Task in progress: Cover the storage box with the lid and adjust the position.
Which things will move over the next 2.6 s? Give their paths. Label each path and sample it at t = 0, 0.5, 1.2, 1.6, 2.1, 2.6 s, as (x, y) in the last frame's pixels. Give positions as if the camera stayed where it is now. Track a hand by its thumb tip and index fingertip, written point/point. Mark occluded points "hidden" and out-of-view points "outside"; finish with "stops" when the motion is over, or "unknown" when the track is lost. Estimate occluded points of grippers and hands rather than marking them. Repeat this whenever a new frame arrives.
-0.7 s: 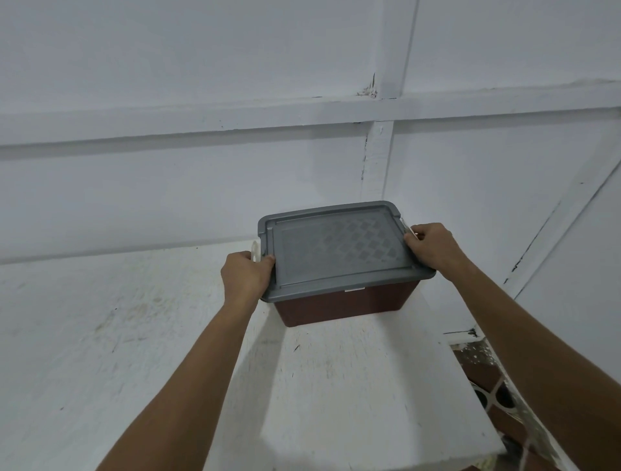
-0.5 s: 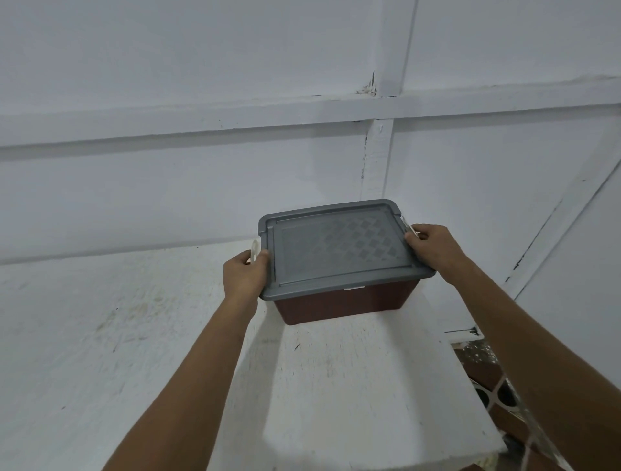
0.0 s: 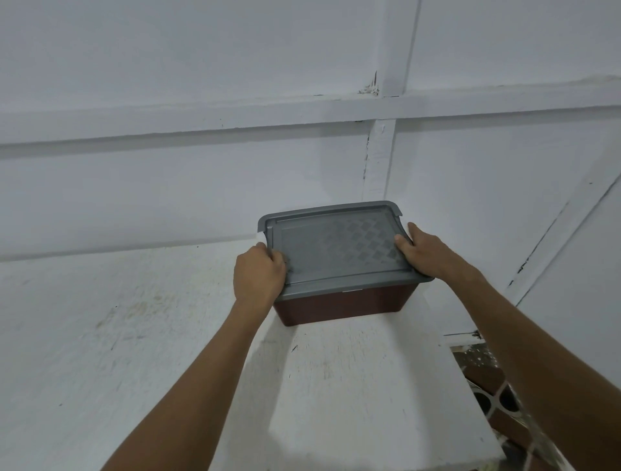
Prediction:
maroon storage box with gray lid: (341, 262) (340, 262) (190, 270) (67, 271) (66, 251) (90, 233)
left hand: (268, 249)/(268, 266) (281, 249)/(271, 254) (146, 278)/(131, 274) (17, 294)/(27, 262) (29, 280)/(27, 251) (61, 254)/(50, 231)
right hand: (399, 234)/(405, 235) (392, 244)/(393, 229) (212, 302)/(249, 229) (82, 301)/(146, 236) (83, 274)/(134, 244) (103, 249)/(146, 229)

